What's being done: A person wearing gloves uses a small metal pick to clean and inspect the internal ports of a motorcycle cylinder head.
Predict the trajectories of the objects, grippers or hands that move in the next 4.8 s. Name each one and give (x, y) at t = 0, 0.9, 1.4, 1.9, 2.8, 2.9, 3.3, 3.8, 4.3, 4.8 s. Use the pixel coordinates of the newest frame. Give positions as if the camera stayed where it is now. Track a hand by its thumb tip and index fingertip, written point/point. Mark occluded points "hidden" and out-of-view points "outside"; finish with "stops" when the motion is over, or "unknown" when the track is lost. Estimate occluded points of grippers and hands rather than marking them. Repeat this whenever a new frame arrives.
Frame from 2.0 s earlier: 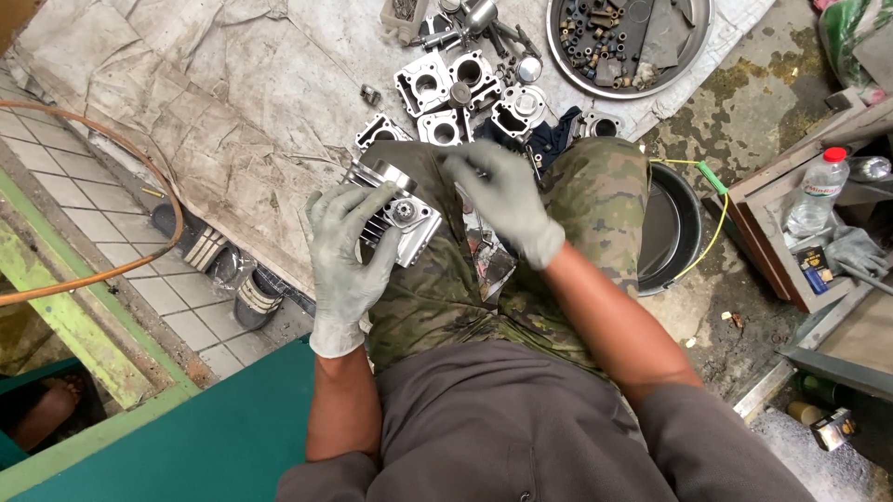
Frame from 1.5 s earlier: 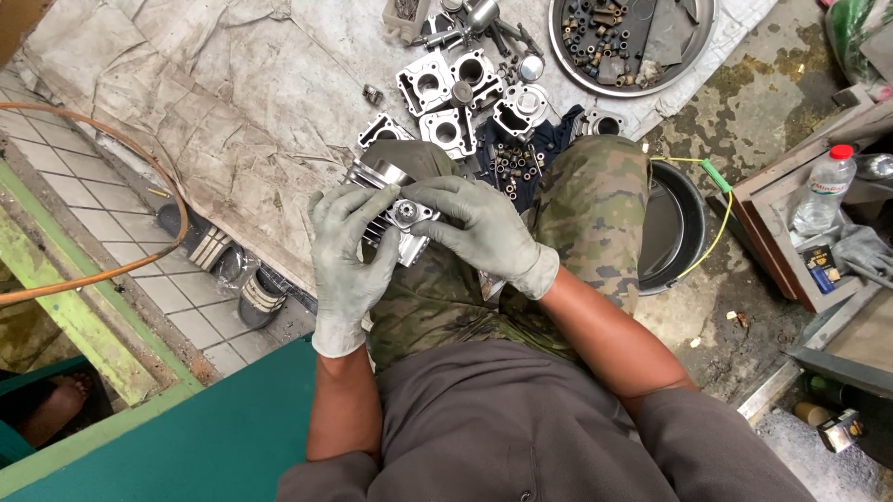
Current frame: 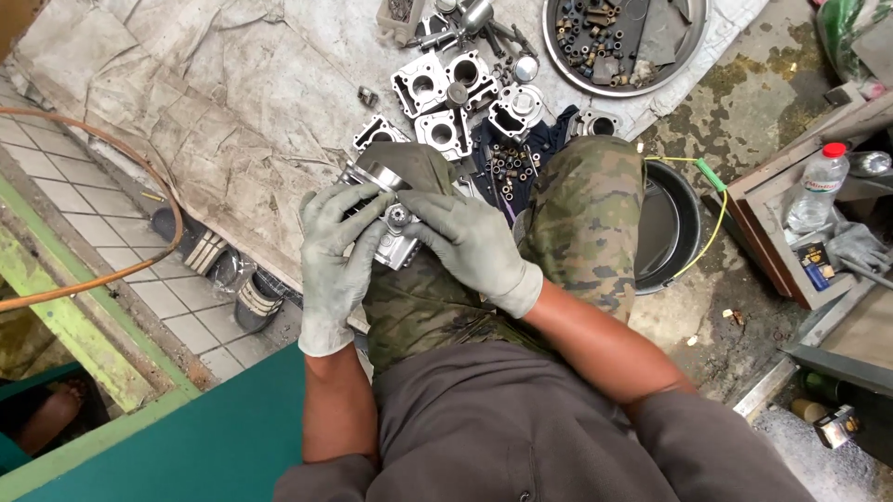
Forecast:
left hand: (385, 217)/(387, 194) (397, 218)/(394, 190) (402, 224)/(401, 198) (395, 225)/(394, 197) (397, 226)/(395, 196) (400, 226)/(397, 196) (396, 222)/(399, 193) (402, 228)/(399, 198) (399, 226)/(394, 199) (397, 222)/(393, 195)
right hand: (402, 230)/(400, 206) (412, 215)/(408, 196) (416, 218)/(412, 202) (412, 217)/(405, 199) (414, 210)/(409, 184) (416, 205)/(410, 178) (413, 214)/(411, 195) (411, 210)/(403, 180) (412, 209)/(402, 193) (411, 215)/(409, 199)

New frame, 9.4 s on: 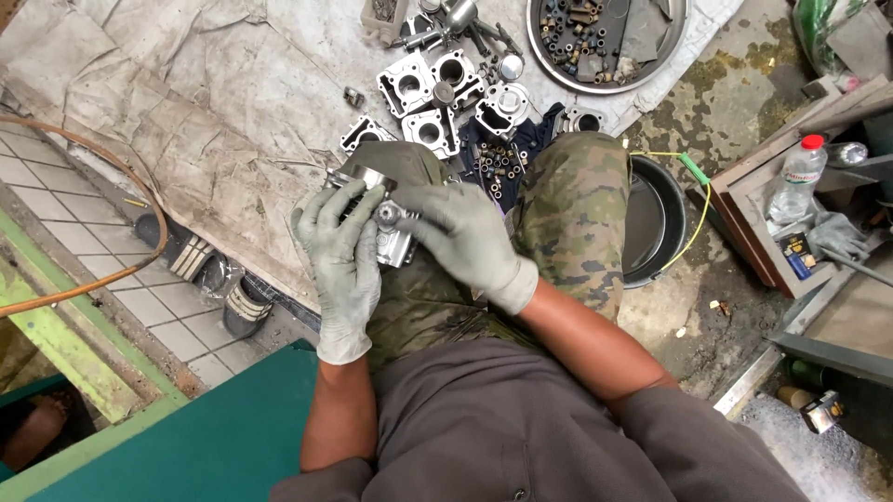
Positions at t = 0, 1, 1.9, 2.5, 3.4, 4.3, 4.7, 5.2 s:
right hand: (395, 220)/(390, 201) (393, 213)/(383, 193) (386, 220)/(380, 194) (390, 217)/(383, 193) (400, 213)/(400, 199) (406, 220)/(407, 210) (401, 221)/(401, 207) (407, 213)/(403, 200)

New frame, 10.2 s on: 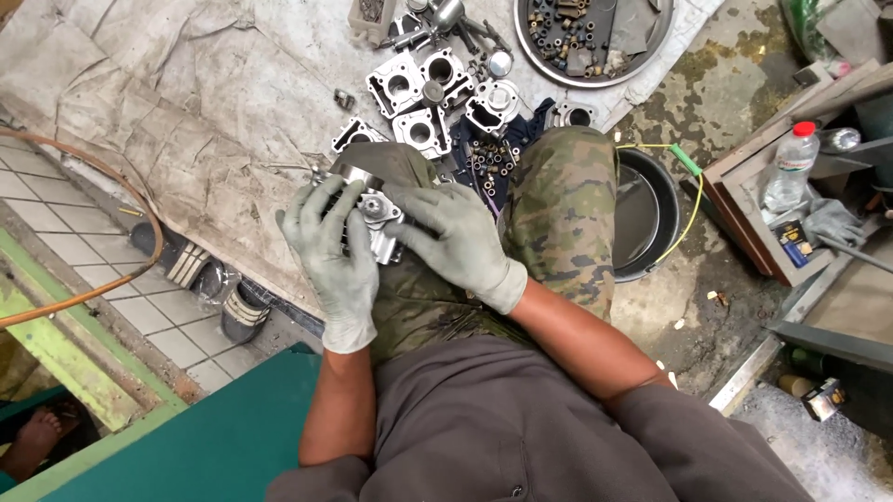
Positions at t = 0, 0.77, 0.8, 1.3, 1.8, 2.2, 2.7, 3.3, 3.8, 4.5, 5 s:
left hand: (354, 206)/(357, 186) (367, 212)/(367, 191) (366, 213)/(367, 193) (357, 216)/(353, 186) (361, 222)/(356, 177) (367, 222)/(360, 175) (365, 223)/(367, 183) (362, 232)/(348, 181) (357, 231)/(341, 180) (366, 229)/(366, 188) (366, 230)/(364, 187)
right hand: (390, 224)/(389, 202) (383, 230)/(384, 194) (378, 236)/(383, 194) (367, 236)/(370, 198) (375, 237)/(359, 202) (373, 233)/(369, 186) (372, 225)/(383, 193) (372, 232)/(361, 192) (378, 218)/(375, 199) (376, 224)/(379, 191) (368, 223)/(370, 191)

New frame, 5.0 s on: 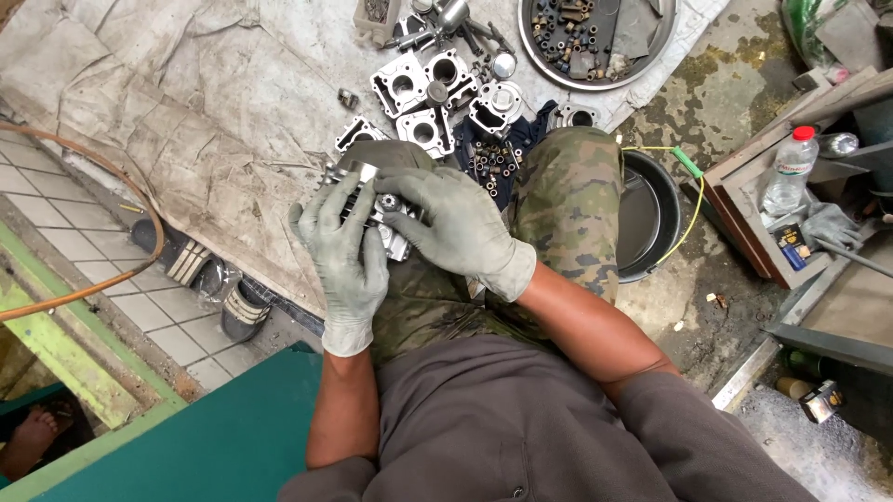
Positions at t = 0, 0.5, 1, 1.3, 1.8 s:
finned silver cylinder block: (367, 213) (365, 215) (359, 222) (345, 228) (312, 239)
small metal chain tensioner: (391, 205) (385, 203) (416, 161) (443, 129) hidden
left hand: (374, 225)/(372, 183) (370, 226)/(357, 177) (358, 231)/(349, 187) (351, 236)/(340, 199) (319, 253)/(307, 216)
right hand: (376, 218)/(378, 186) (382, 215)/(375, 184) (415, 165)/(407, 145) (446, 119)/(448, 118) (461, 205)/(465, 214)

